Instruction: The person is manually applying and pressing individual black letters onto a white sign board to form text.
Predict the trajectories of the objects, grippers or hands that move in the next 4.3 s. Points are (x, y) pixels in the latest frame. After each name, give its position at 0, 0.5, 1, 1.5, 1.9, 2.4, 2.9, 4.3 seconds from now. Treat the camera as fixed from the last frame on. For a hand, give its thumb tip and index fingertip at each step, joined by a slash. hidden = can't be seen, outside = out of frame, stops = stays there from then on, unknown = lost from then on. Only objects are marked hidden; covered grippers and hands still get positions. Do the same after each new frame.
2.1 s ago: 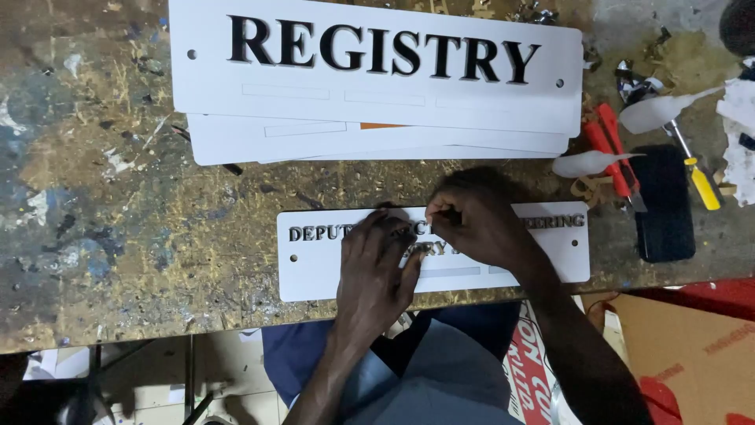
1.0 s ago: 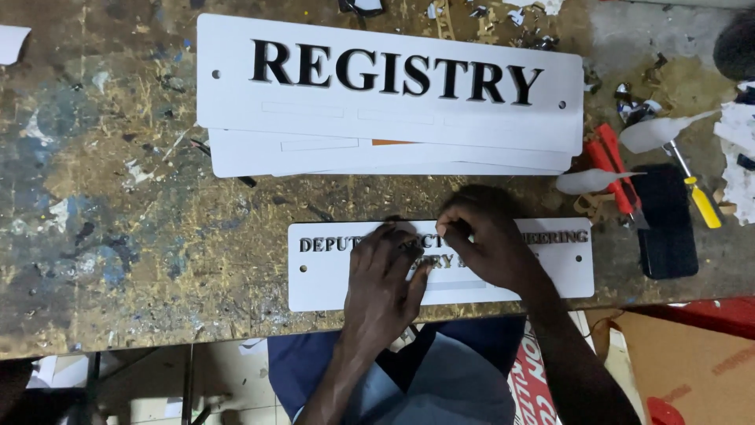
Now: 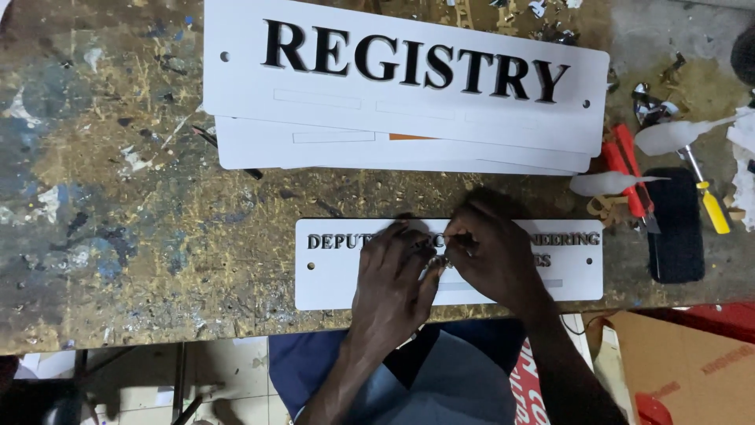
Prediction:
white Deputy Director sign board: (451, 262) (450, 265) (450, 264) (451, 264) (450, 264) (456, 262) (455, 261) (406, 270)
left hand: (440, 268)/(435, 250) (443, 266)/(436, 253) (443, 265)/(434, 251) (443, 265)/(435, 252) (442, 268)/(434, 252) (440, 267)/(434, 251) (440, 265)/(434, 249) (395, 277)/(382, 255)
right hand: (452, 241)/(453, 243) (458, 220)/(453, 229) (446, 224)/(445, 228) (446, 235)/(451, 234) (461, 225)/(459, 232) (469, 203)/(461, 221) (465, 205)/(471, 215) (425, 242)/(432, 257)

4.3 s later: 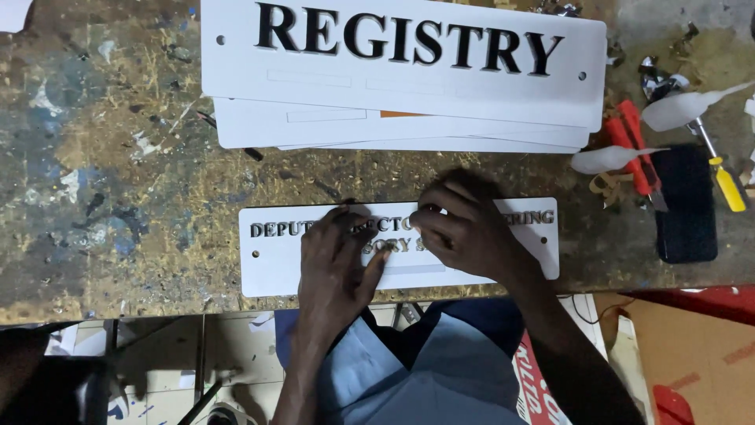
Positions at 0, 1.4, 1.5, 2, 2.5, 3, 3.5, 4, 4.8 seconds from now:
left hand: (389, 252)/(377, 232) (410, 248)/(396, 229) (410, 247)/(396, 230) (410, 247)/(397, 228) (404, 248)/(398, 224) stops
right hand: (418, 217)/(424, 232) (410, 215)/(412, 219) (415, 216)/(414, 223) (415, 216)/(414, 219) (426, 189)/(420, 189) (428, 186)/(423, 186) (409, 225)/(410, 229) (426, 184)/(420, 178) (434, 194)/(431, 197)

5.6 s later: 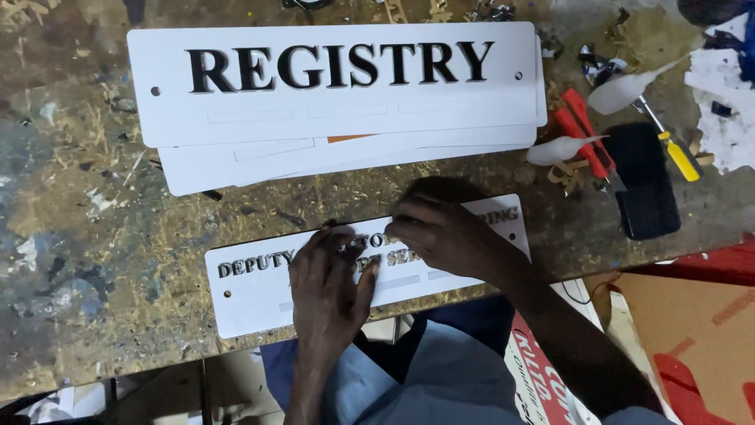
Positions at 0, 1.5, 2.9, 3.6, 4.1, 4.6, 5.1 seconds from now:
right hand: (403, 235)/(388, 234) (397, 232)/(399, 230) (381, 193)/(377, 195) (390, 193)/(372, 181) (387, 194)/(374, 170) (388, 221)/(387, 220) (391, 239)/(388, 238)

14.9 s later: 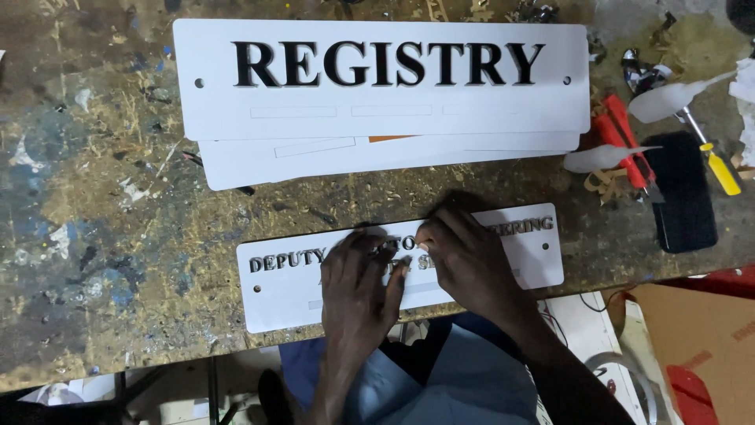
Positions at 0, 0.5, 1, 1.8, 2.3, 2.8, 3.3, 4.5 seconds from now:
left hand: (404, 268)/(396, 250) (404, 267)/(397, 250) (405, 265)/(398, 248) (410, 269)/(401, 250) (438, 253)/(431, 238) (435, 258)/(428, 241) stops
right hand: (439, 243)/(427, 247) (456, 207)/(447, 213) (445, 197)/(440, 200) (463, 229)/(461, 223) (439, 238)/(443, 236) (440, 234)/(446, 240) (440, 228)/(446, 237) (448, 238)/(448, 239)

